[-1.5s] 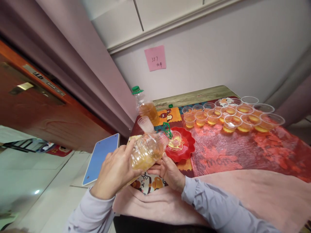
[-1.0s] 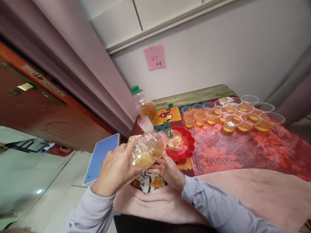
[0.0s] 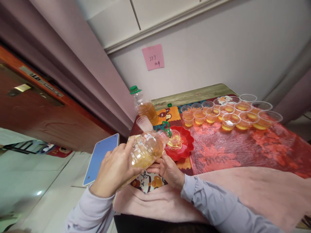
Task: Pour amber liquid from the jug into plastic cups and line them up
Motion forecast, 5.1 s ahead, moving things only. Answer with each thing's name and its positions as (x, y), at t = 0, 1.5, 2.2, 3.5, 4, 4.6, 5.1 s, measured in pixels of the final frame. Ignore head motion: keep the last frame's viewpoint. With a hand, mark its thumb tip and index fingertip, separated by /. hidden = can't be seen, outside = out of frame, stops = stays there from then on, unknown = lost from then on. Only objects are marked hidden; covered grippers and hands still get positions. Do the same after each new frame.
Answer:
open clear jug with green handle: (147, 150) (146, 150) (147, 150) (147, 150) (140, 140) (132, 147) (134, 146)
left hand: (139, 165)/(136, 137) (139, 166)/(135, 138) (138, 167)/(134, 138) (139, 166)/(136, 138) (143, 156)/(126, 141) (146, 157)/(129, 150) (146, 156)/(130, 150)
right hand: (163, 150)/(150, 151) (163, 150)/(149, 152) (163, 150)/(149, 152) (162, 150)/(149, 152) (162, 150)/(157, 147) (149, 166)/(151, 169) (171, 142)/(175, 130)

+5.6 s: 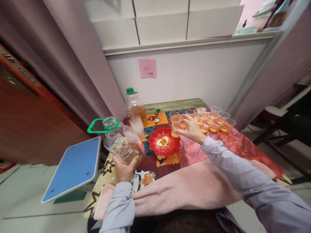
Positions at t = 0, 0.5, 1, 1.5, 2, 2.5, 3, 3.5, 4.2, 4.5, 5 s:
open clear jug with green handle: (123, 143) (122, 142) (125, 145) (127, 144) (126, 144) (125, 144) (124, 145) (125, 145) (134, 148) (135, 146) (136, 145)
clear plastic cup: (176, 129) (196, 126) stops
clear plastic cup: (136, 124) (136, 124) (136, 124) (136, 125) (135, 123) (162, 136) stops
left hand: (137, 154)/(119, 149) (138, 155)/(119, 149) (138, 156)/(120, 150) (138, 157)/(119, 151) (138, 157)/(119, 151) (138, 156)/(121, 151) (138, 156)/(119, 150) (138, 155)/(118, 148) (130, 165)/(119, 145) (129, 162)/(118, 143) (130, 160)/(120, 141)
right hand: (174, 130)/(179, 125) (193, 126)/(197, 121) (172, 120)/(172, 116) (136, 124)/(137, 126) (136, 122)/(136, 122) (165, 137)/(165, 138) (167, 137)/(164, 130) (152, 143)/(157, 128) (146, 153)/(146, 143) (147, 151)/(149, 139) (149, 149)/(148, 140)

